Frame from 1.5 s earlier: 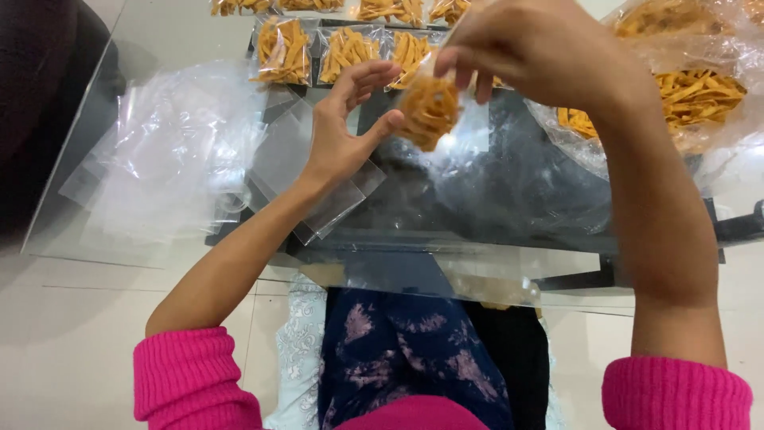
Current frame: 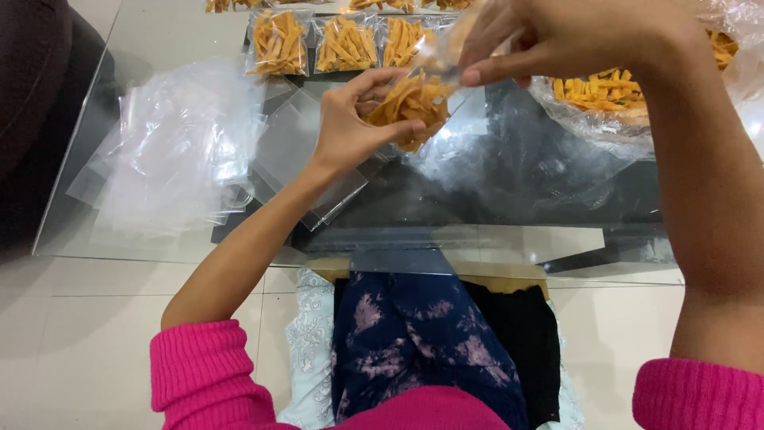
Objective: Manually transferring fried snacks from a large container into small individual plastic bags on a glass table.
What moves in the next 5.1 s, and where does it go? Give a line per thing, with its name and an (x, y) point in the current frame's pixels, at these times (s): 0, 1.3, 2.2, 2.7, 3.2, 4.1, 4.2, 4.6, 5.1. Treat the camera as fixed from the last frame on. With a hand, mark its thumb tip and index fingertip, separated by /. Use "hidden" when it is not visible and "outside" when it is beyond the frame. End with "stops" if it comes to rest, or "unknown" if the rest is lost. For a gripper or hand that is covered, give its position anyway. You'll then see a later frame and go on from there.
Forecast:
small clear bag of fried snacks: (414, 105) (434, 157) (437, 176) (432, 177) (431, 174) (422, 179) (420, 173) (433, 156) (425, 132)
left hand: (426, 127)/(409, 74) (440, 145)/(447, 131) (440, 200)/(457, 129) (436, 202)/(455, 119) (436, 197)/(451, 113) (432, 195)/(446, 110) (431, 191)/(443, 107) (438, 175)/(447, 122) (440, 134)/(426, 91)
right hand: (469, 96)/(462, 83) (500, 71)/(518, 70) (499, 171)/(476, 148) (493, 183)/(462, 157) (492, 177)/(463, 156) (485, 198)/(442, 169) (481, 199)/(437, 165) (514, 91)/(523, 91) (450, 107)/(450, 90)

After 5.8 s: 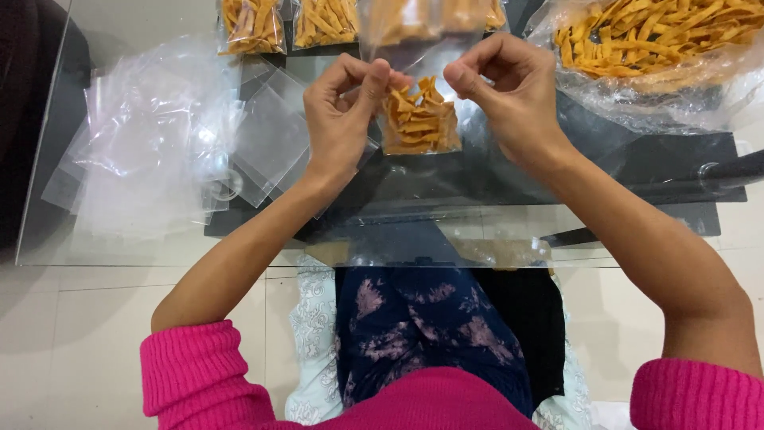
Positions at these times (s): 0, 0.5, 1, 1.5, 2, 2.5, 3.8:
small clear bag of fried snacks: (419, 110) (422, 127) (435, 120) (457, 133) (436, 101) (442, 98) (455, 97)
left hand: (384, 70)/(388, 84) (392, 71)/(356, 80) (398, 76)/(401, 59) (442, 135)/(417, 118) (418, 97)/(384, 82) (418, 98)/(407, 94) (421, 122)/(403, 105)
right hand: (446, 71)/(456, 76) (449, 60)/(482, 49) (461, 57)/(470, 49) (486, 39)/(497, 36) (468, 73)/(465, 18) (428, 91)/(455, 35) (453, 110)/(457, 46)

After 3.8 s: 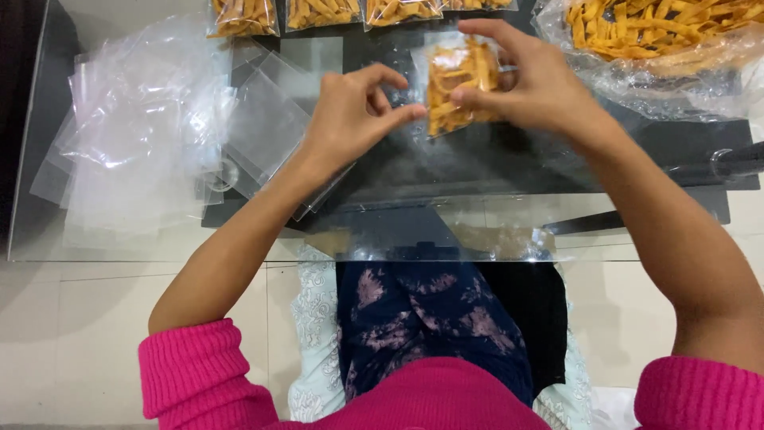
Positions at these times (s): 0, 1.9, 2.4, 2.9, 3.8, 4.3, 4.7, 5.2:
small clear bag of fried snacks: (460, 84) hidden (158, 7) (159, 3) outside stops
empty clear plastic bag: (272, 127) (272, 127) (272, 127) (272, 127) (260, 99) (384, 90) (396, 108) (417, 107)

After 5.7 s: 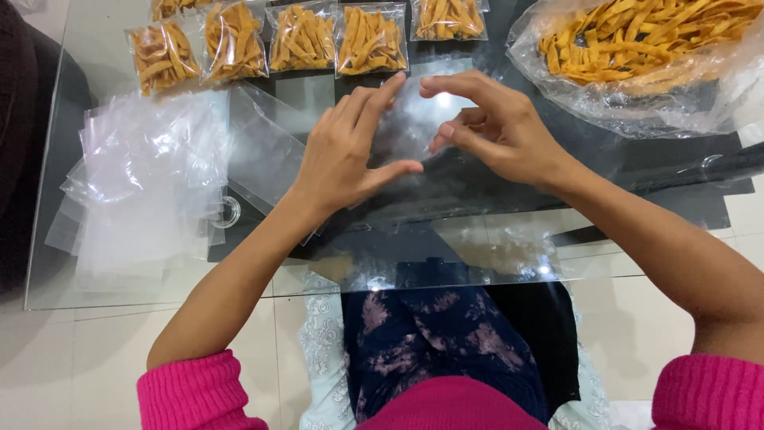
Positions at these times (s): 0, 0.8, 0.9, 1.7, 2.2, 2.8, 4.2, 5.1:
left hand: (422, 163)/(401, 80) (394, 125)/(402, 91) (423, 171)/(393, 74) (394, 127)/(398, 83) (401, 144)/(405, 86) (395, 144)/(402, 85) (395, 148)/(416, 94) (397, 150)/(418, 95)
right hand: (441, 131)/(423, 94) (435, 148)/(415, 99) (435, 144)/(424, 75) (545, 62)/(563, 46) (526, 67)/(517, 72) (526, 70)/(533, 63) (569, 58)/(557, 47) (475, 145)/(469, 137)

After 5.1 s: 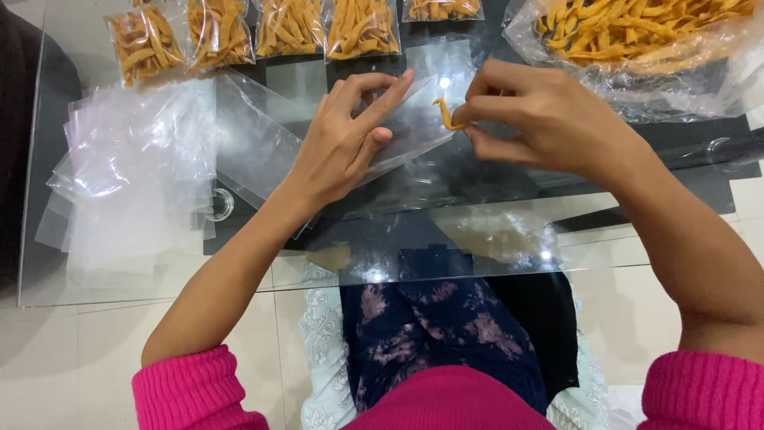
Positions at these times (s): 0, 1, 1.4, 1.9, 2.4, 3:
bent fried snack strip: (448, 117) (416, 119) hidden hidden hidden hidden
left hand: (387, 135)/(408, 77) (386, 140)/(411, 81) (379, 124)/(394, 66) (391, 113)/(403, 80) (398, 134)/(408, 80) (397, 136)/(409, 72)
right hand: (469, 129)/(463, 121) (456, 113)/(438, 114) (480, 79)/(479, 68) unknown

